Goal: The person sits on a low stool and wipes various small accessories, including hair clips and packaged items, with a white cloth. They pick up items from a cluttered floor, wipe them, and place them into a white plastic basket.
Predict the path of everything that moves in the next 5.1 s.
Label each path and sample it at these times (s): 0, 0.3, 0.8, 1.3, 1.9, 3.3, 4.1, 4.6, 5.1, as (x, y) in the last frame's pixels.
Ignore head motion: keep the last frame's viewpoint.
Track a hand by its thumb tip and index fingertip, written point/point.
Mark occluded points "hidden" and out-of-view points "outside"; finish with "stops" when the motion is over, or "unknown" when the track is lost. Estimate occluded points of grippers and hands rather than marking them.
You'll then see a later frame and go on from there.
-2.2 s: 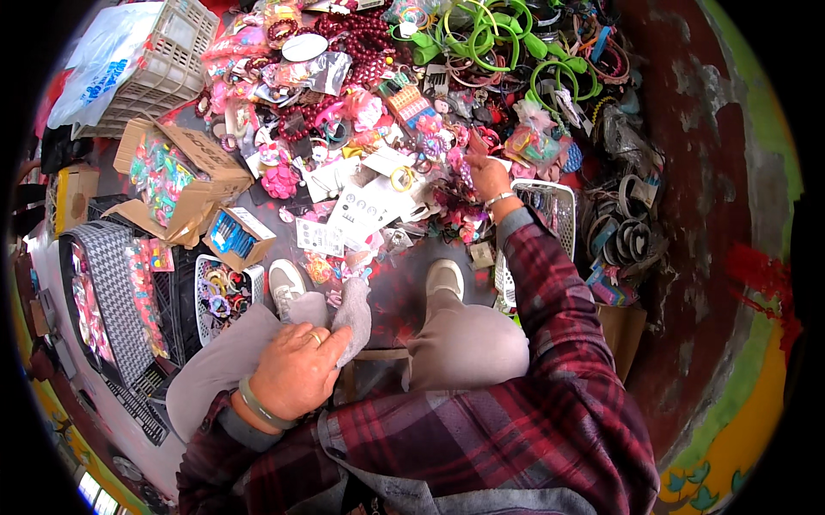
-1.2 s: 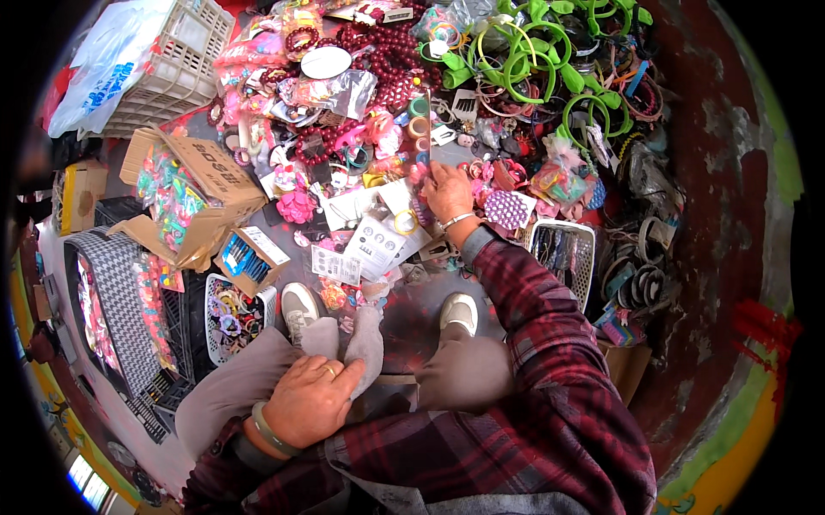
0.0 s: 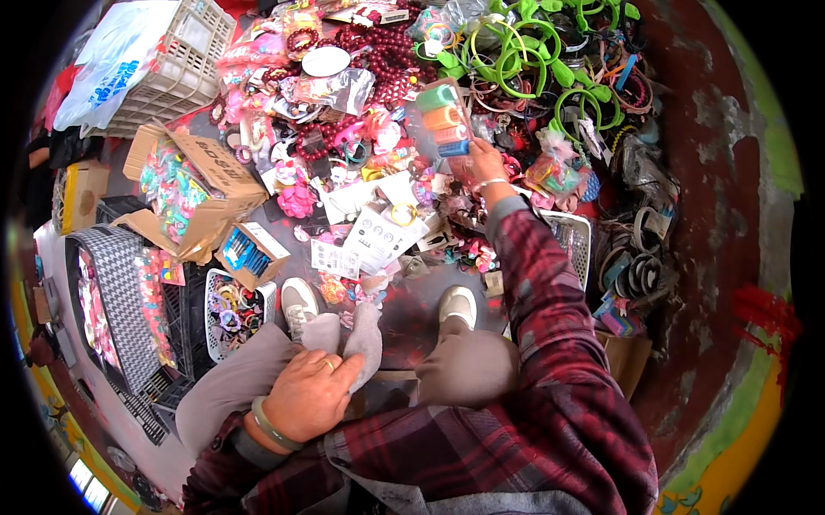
grey-white wiping cloth: (358, 340) (361, 347) (361, 348) (359, 349) (353, 352) (351, 355) (349, 349) (342, 354) (338, 353)
pack of colorful hair rollers: (445, 122) (495, 128) (580, 154) (580, 188) stops
packaged black bow hair clip: hidden hidden hidden hidden hidden (375, 214) (375, 214) (375, 214) (397, 234)
white packet with printed diagrams: (374, 239) (374, 239) (374, 239) (374, 239) (374, 239) (456, 227) (440, 200) stops
white accessory card: hidden hidden hidden hidden hidden hidden (420, 184) (435, 178) (431, 178)
left hand: (345, 392)/(360, 360) (348, 397)/(362, 365) (349, 398)/(363, 368) (350, 399)/(363, 367) (347, 396)/(356, 376) (346, 395)/(354, 379) (344, 397)/(357, 367) (342, 400)/(353, 372) (341, 402)/(351, 373)
right hand: (467, 141)/(464, 137) (510, 150)/(498, 144) (581, 173)/(576, 163) (488, 163)/(502, 146) (467, 194)/(467, 183) (489, 217)/(491, 200) (383, 220)/(361, 207) (443, 203)/(431, 186) (408, 234)/(414, 219)

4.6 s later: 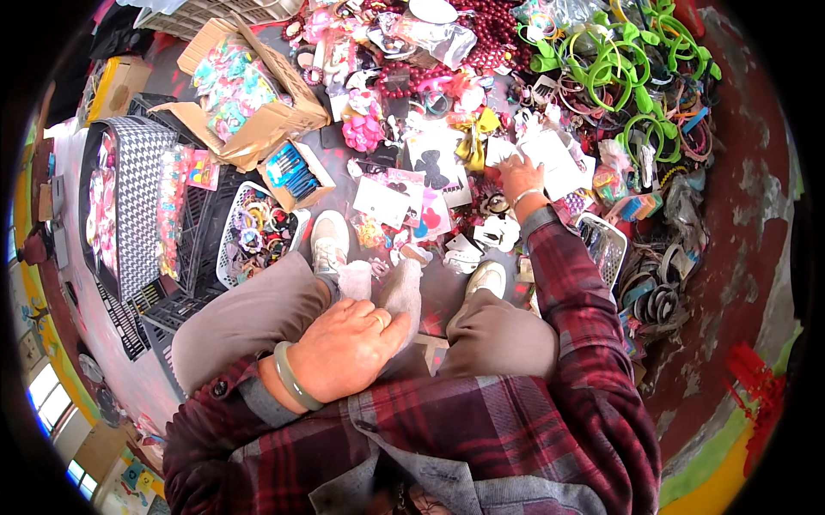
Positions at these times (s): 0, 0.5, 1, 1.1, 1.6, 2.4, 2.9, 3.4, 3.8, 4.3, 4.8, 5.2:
packaged black bow hair clip: (437, 169) (452, 195) (503, 211) (476, 226) (412, 236) stops
white packet with printed diagrams: (553, 162) (553, 162) (553, 162) (553, 162) (545, 159) (413, 274) stops
white accessory card: (504, 153) (498, 152) (498, 152) (498, 152) (498, 152) (498, 151) (612, 135) (597, 140) stops
white card of black hair clips: (496, 233) (496, 233) (496, 233) (496, 233) (496, 233) (496, 233) (496, 233) (507, 232) (569, 189) (551, 199) (535, 208) (518, 154)
right hand: (505, 179)/(498, 159) (460, 199)/(468, 186) (518, 215)/(518, 207) (499, 216)/(499, 205) (556, 170)/(563, 168) (497, 159)/(513, 145) (599, 141)/(613, 142) (474, 229)/(459, 209) (532, 178)/(526, 164) (569, 148)/(584, 139) (514, 247)/(511, 253) (519, 169)/(510, 171)

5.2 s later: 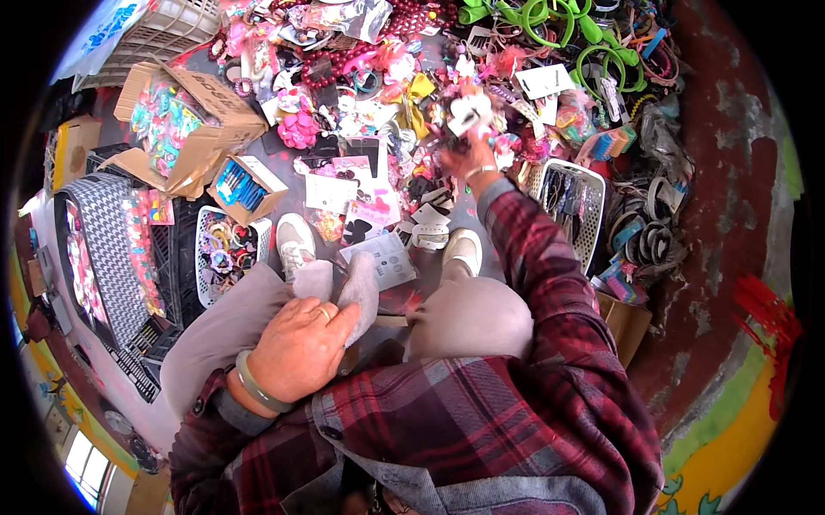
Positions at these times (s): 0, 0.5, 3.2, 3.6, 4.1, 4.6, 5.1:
grey-white wiping cloth: (356, 287) (354, 288) (372, 304) (319, 450) (432, 475) (671, 338) (640, 340)
left hand: (335, 344)/(354, 309) (334, 346)/(353, 311) (359, 324)/(382, 300) (315, 480)/(331, 461) (164, 348)/(184, 319) (353, 224)/(348, 219) (357, 204)/(352, 196)
right hand: (472, 128)/(464, 132) (468, 193)/(474, 188) (544, 86)/(531, 78) (355, 467)/(309, 407) outside (751, 348)/(759, 270) (741, 339)/(723, 270)

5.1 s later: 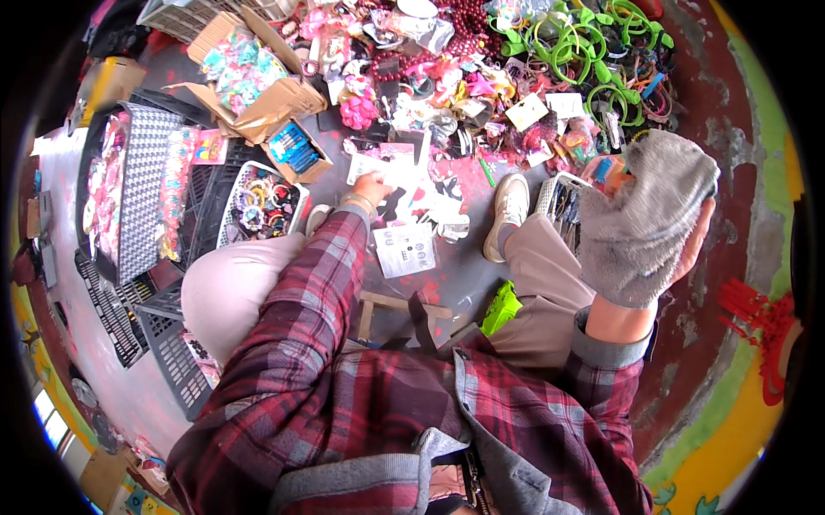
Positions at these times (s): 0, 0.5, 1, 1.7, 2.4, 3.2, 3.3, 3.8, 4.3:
grey-white wiping cloth: (644, 216) (612, 200) (359, 145) (367, 89) (415, 105) (430, 95) (443, 101) (457, 137) (398, 196)
packaged black bow hair clip: (397, 197) (421, 247) (415, 246) (395, 292) (385, 315) (341, 285) (335, 295) (330, 175) (243, 198)
left hand: (393, 189)/(388, 183) (362, 134)/(407, 73) (309, 128)/(396, 99) (273, 129)/(346, 84) (374, 152)/(420, 126) (316, 124)/(374, 80) (286, 117)/(348, 61) (278, 100)/(320, 61) (234, 101)/(306, 54)
right hand: (708, 209)/(675, 154) (700, 204)/(658, 147) (370, 217)/(352, 150) (367, 160)/(362, 93) (437, 92)/(432, 73) (430, 110)/(425, 95) (457, 100)/(433, 106) (453, 133)/(445, 115) (409, 226)/(403, 188)

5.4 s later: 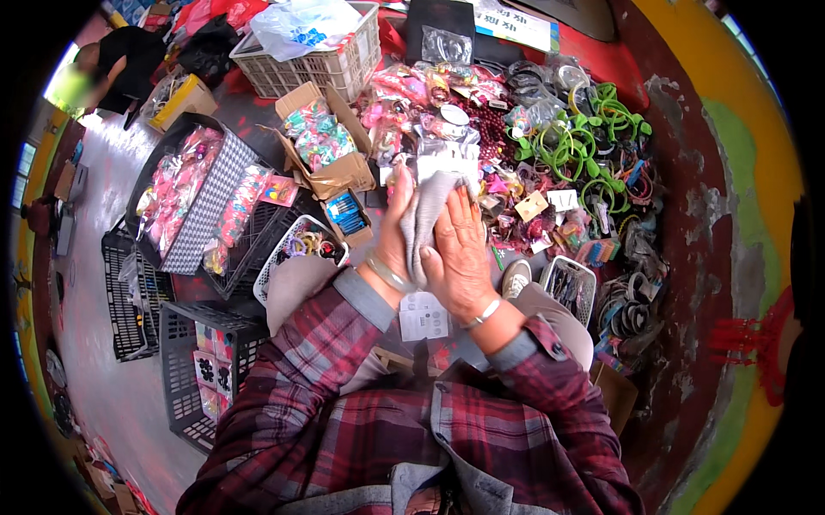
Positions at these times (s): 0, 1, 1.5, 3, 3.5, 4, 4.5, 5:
grey-white wiping cloth: (427, 216) (453, 199) (411, 223) (520, 207) (484, 213) (473, 223) (473, 194) (524, 205)
packaged black bow hair clip: (446, 167) (447, 213) (427, 170) (430, 192) (451, 211) (429, 208) (429, 155) (412, 186)
left hand: (397, 168)/(450, 166) (473, 246)/(491, 217) (398, 169)/(439, 163) (414, 176)/(437, 165) (446, 194)/(454, 184) (407, 167)/(420, 164) (379, 159)/(397, 157) (391, 159)/(412, 153)
right hand: (437, 241)/(448, 197) (472, 183)/(462, 176) (432, 233)/(441, 190) (547, 174)/(526, 166) (477, 192)/(472, 187) (458, 212)/(456, 211) (476, 211)/(484, 193) (523, 204)/(519, 180)

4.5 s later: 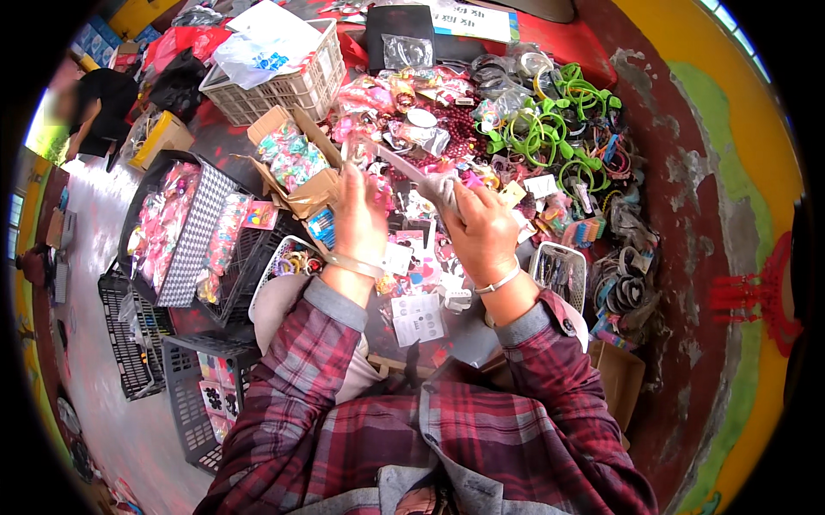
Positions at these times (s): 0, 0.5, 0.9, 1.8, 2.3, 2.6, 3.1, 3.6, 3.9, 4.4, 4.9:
grey-white wiping cloth: (441, 193) (489, 197) (380, 225) (420, 213) (432, 204) (431, 197) (466, 192) (396, 201) (382, 224) (422, 189) (453, 198)
packaged black bow hair clip: (393, 161) (382, 194) (408, 172) (396, 179) (400, 209) (401, 186) (425, 217) (386, 168) (383, 165) (416, 237) (404, 199)
left hand: (347, 172)/(365, 167) (358, 170)/(378, 161) (361, 185)/(408, 177) (361, 175)/(397, 161) (375, 178)/(409, 166) (383, 181)/(416, 174) (411, 203)/(433, 199) (375, 186)/(404, 174) (334, 186)/(387, 167) (398, 194)/(436, 185) (385, 177)/(401, 168)
right hand: (445, 209)/(451, 190) (487, 196)/(481, 172) (391, 239)/(392, 191) (434, 213)/(428, 181) (447, 185)/(448, 168) (444, 195)/(441, 165) (487, 167)/(466, 167) (401, 218)/(404, 180) (395, 242)/(391, 202) (430, 192)/(432, 161) (463, 173)/(444, 174)

